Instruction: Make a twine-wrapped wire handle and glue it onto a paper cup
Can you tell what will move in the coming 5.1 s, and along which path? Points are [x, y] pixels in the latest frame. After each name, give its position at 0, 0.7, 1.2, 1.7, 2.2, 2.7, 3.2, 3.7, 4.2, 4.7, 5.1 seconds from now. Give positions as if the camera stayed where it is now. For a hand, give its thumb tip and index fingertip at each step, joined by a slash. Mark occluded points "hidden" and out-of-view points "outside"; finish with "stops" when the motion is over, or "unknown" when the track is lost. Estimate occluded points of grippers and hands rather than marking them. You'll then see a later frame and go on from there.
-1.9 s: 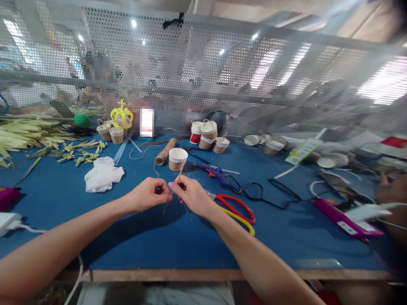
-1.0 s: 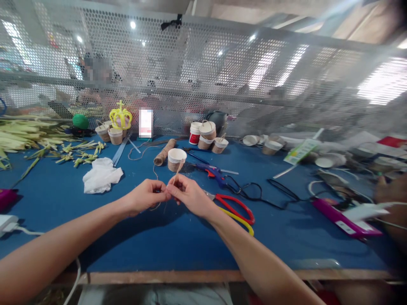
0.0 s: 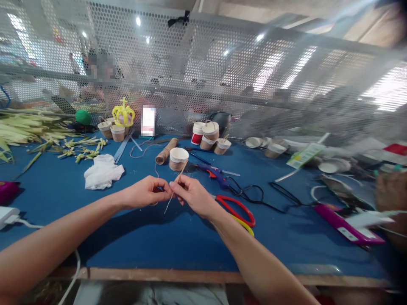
thin wire partly wrapped in twine: [175, 186] [176, 185] [174, 181] [174, 184] [174, 185] [174, 177] [174, 180] [175, 184] [175, 181] [174, 182] [175, 186]
left hand: [173, 195]/[169, 201] [177, 192]/[170, 196] [177, 189]/[169, 193] [177, 191]/[170, 193] [177, 192]/[169, 193] [176, 184]/[168, 188] [177, 186]/[168, 190] [175, 186]/[169, 191] [174, 188]/[167, 192] [175, 189]/[168, 195] [174, 194]/[168, 197]
right hand: [169, 182]/[175, 191] [171, 182]/[176, 188] [176, 176]/[171, 183] [172, 180]/[175, 187] [172, 181]/[175, 187] [175, 177]/[171, 181] [172, 182]/[173, 185] [174, 181]/[175, 185] [172, 182]/[174, 187] [170, 184]/[175, 189] [172, 181]/[176, 188]

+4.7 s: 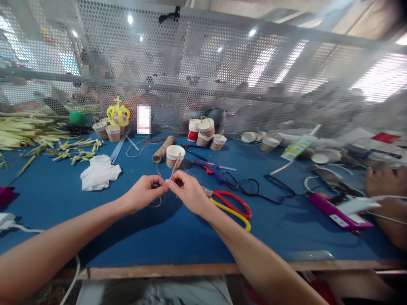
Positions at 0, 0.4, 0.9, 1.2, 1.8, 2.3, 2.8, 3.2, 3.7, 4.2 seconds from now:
left hand: [172, 186]/[165, 192] [171, 191]/[165, 194] [174, 190]/[166, 196] [172, 191]/[165, 195] stops

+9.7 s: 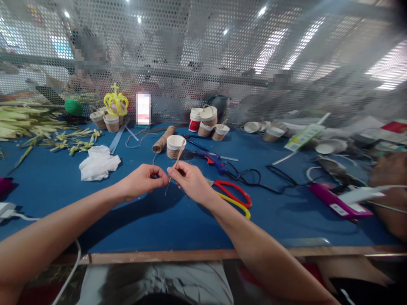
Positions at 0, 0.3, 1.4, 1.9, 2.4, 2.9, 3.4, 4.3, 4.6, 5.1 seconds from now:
left hand: [171, 181]/[166, 185] [172, 184]/[166, 185] [173, 183]/[166, 186] [168, 184]/[165, 186] [169, 181]/[164, 185] [169, 186]/[162, 189] [165, 181]/[157, 185] [167, 182]/[161, 186] stops
right hand: [168, 168]/[175, 178] [166, 170]/[173, 179] [166, 170]/[172, 178] [166, 171]/[173, 179] [166, 171]/[173, 179] [162, 175]/[165, 181] stops

